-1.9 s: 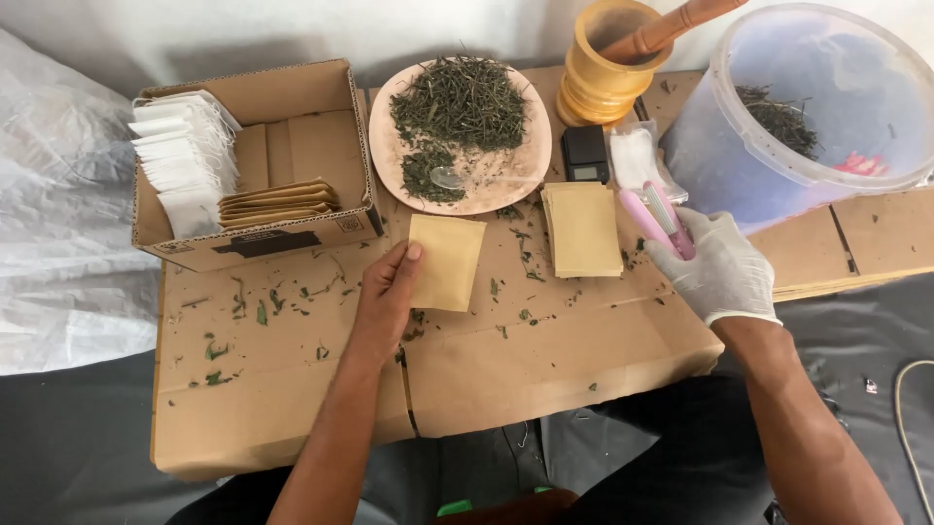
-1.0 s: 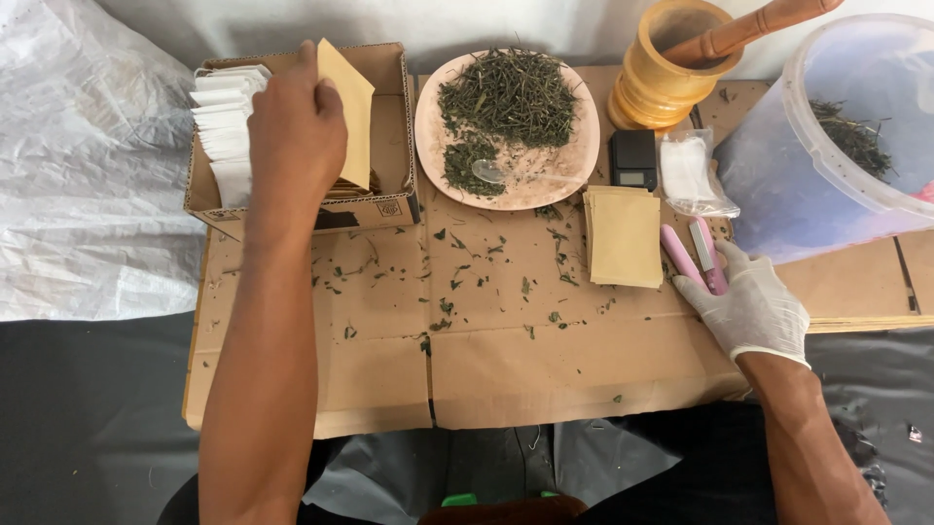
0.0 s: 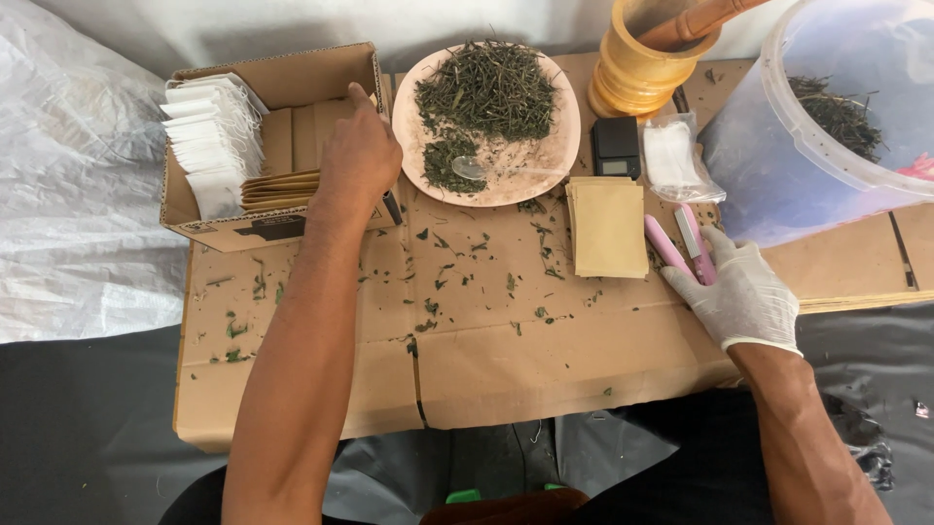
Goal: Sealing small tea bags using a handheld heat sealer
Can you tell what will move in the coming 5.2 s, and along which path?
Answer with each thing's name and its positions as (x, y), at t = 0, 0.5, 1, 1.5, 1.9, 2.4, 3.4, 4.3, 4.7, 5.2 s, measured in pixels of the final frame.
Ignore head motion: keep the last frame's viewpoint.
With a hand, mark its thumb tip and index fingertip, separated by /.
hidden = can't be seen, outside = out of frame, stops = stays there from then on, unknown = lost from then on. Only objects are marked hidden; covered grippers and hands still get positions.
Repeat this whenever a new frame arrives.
left hand: (385, 126)/(349, 83) (366, 130)/(358, 88) (370, 135)/(358, 106) (359, 144)/(361, 111) (373, 140)/(366, 115) (377, 139)/(370, 99) (373, 107)/(379, 107) (360, 67)/(355, 57) (450, 262)/(451, 257) (432, 270)/(430, 264)
right hand: (669, 265)/(704, 230) (670, 263)/(703, 228) (668, 262)/(706, 224) (668, 261)/(704, 228) (670, 262)/(702, 228) (671, 259)/(700, 230) (673, 259)/(703, 228) (681, 250)/(714, 221) (581, 287)/(570, 240) (455, 276)/(447, 251)

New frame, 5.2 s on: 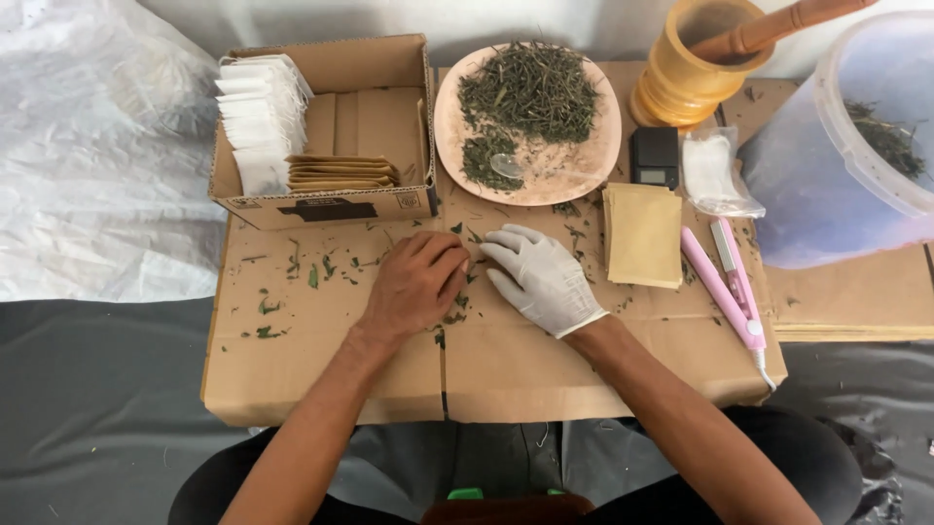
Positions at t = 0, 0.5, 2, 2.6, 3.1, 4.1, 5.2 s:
white tea bag: hidden hidden (267, 172) (253, 159) (254, 116) (527, 246) (499, 244)
left hand: (467, 265)/(465, 258) (461, 264)/(463, 259) (244, 159)/(237, 160) (223, 144)/(216, 134) (235, 102)/(235, 85) (512, 235)/(507, 204) (486, 253)/(483, 245)
right hand: (488, 272)/(482, 247) (489, 268)/(482, 247) (489, 264)/(480, 248) (489, 264)/(480, 248) (490, 265)/(480, 248) (527, 233)/(532, 230) (698, 285)/(737, 274)

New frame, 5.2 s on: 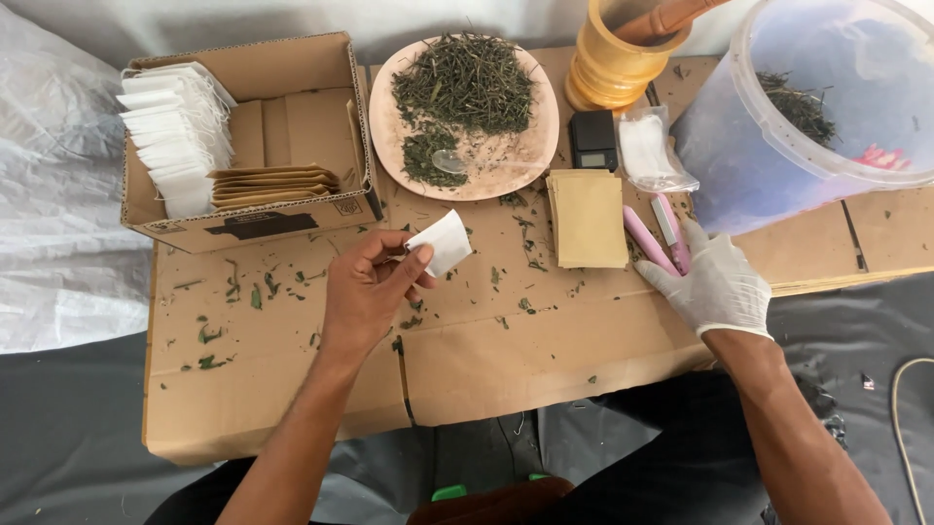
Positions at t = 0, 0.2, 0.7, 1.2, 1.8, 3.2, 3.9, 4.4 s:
pink handheld heat sealer: (667, 246) (669, 249) (644, 260) (532, 256) (509, 270) (498, 275) stops
white tea bag: (441, 244) (448, 251) (457, 251) (463, 261) (475, 266) (474, 290) (468, 279) (466, 289)
left hand: (428, 254)/(425, 246) (426, 258)/(425, 243) (427, 259)/(433, 240) (433, 265)/(439, 254) (445, 260)/(452, 257) (444, 257)/(446, 260) (458, 296)/(449, 239) (437, 292)/(446, 250)
right hand: (642, 263)/(677, 248) (651, 264)/(678, 224) (632, 286)/(628, 240) (528, 277)/(513, 230) (510, 292)/(501, 247) (504, 293)/(495, 258) (501, 289)/(493, 253) (497, 288)/(488, 258)

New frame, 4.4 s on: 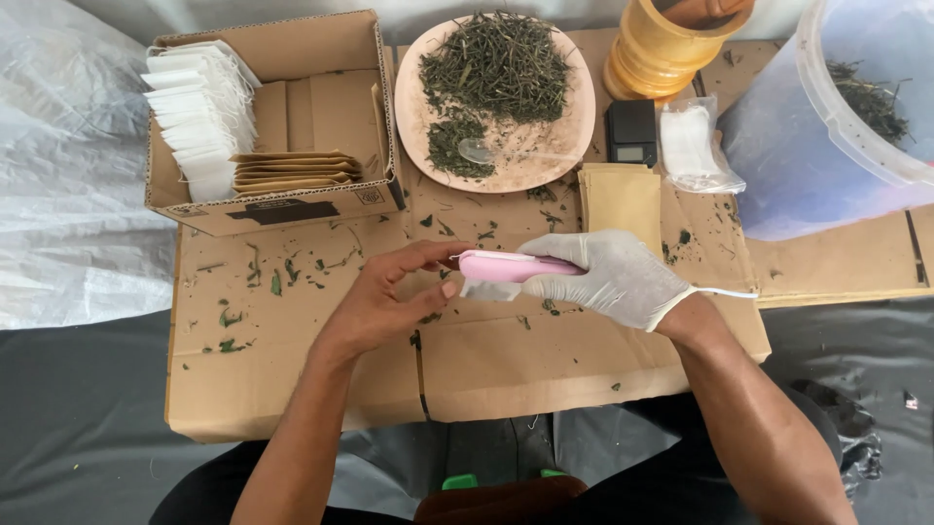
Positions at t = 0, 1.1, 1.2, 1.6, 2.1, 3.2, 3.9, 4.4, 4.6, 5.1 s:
pink handheld heat sealer: (525, 268) (514, 264) (514, 263) (513, 260) (513, 259) (510, 232) (507, 231) (507, 233) (508, 234) (503, 215)
white tea bag: (490, 289) (479, 286) (480, 282) (480, 284) (481, 284) (479, 261) (475, 260) (474, 259) (473, 261) (472, 234)
left hand: (460, 292)/(471, 248) (450, 287)/(484, 275) (462, 278)/(492, 259) (480, 285)/(485, 262) (486, 272)/(492, 247) (479, 242)/(483, 250) (470, 238)/(478, 250) (482, 243)/(486, 243) (476, 242)/(484, 247) (467, 223)/(470, 224)
right hand: (523, 289)/(515, 257) (512, 292)/(509, 249) (510, 292)/(507, 248) (508, 287)/(508, 245) (507, 286)/(507, 242) (497, 249)/(504, 223) (489, 251)/(501, 220) (490, 253)/(501, 222) (492, 253)/(501, 222) (491, 233)/(502, 193)

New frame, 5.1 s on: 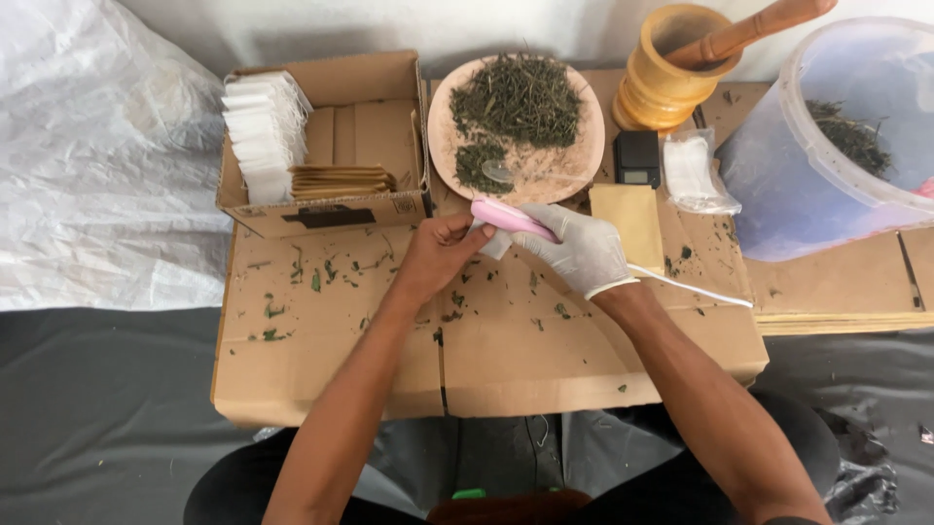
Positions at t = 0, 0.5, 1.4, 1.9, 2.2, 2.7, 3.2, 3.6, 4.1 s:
pink handheld heat sealer: (521, 225) (512, 219) (491, 219) (494, 224) (496, 224) (499, 230) (496, 233) (486, 238) (558, 221)
right hand: (511, 239)/(521, 206) (512, 243)/(519, 212) (504, 247)/(516, 216) (506, 246)/(520, 226) (507, 246)/(521, 228) (511, 248)/(518, 236) (514, 248)/(523, 236) (509, 255)/(518, 236) (582, 245)/(601, 208)

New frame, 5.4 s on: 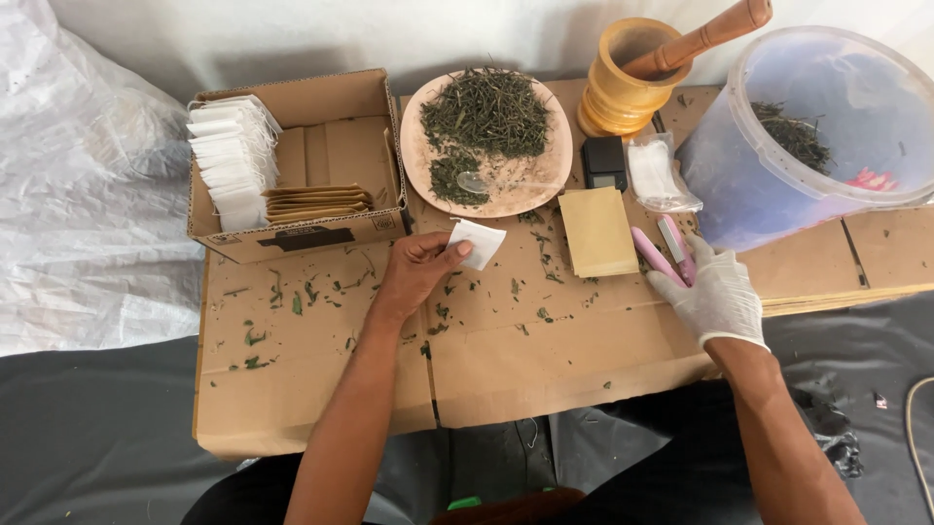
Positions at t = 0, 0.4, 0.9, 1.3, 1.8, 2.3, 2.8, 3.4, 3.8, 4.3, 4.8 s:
white tea bag: (476, 244) (477, 244) (476, 245) (477, 245) (478, 246) (482, 263) (475, 262) (473, 271) (473, 268) (472, 266) (554, 184)
brown paper sachet: (598, 230) (598, 230) (598, 235) (601, 230) (604, 219) (522, 248) (463, 267) (461, 284) (458, 276) (463, 274) (449, 249)
left hand: (469, 246)/(475, 237) (470, 246)/(475, 236) (470, 248)/(475, 240) (472, 249)/(474, 240) (468, 249)/(473, 244) (479, 268)/(482, 258) (472, 259)/(476, 252) (473, 262)/(481, 254) (468, 259)/(476, 255) (467, 258)/(475, 252) (448, 243)/(458, 227)
right hand: (648, 279)/(688, 241) (619, 285)/(614, 244) (610, 289)/(606, 251) (625, 266)/(614, 249) (648, 235)/(632, 218) (542, 226)/(544, 216) (499, 228)/(490, 209) (459, 267)/(426, 216) (470, 252)/(447, 211) (485, 249)/(478, 250) (554, 188)/(546, 182)

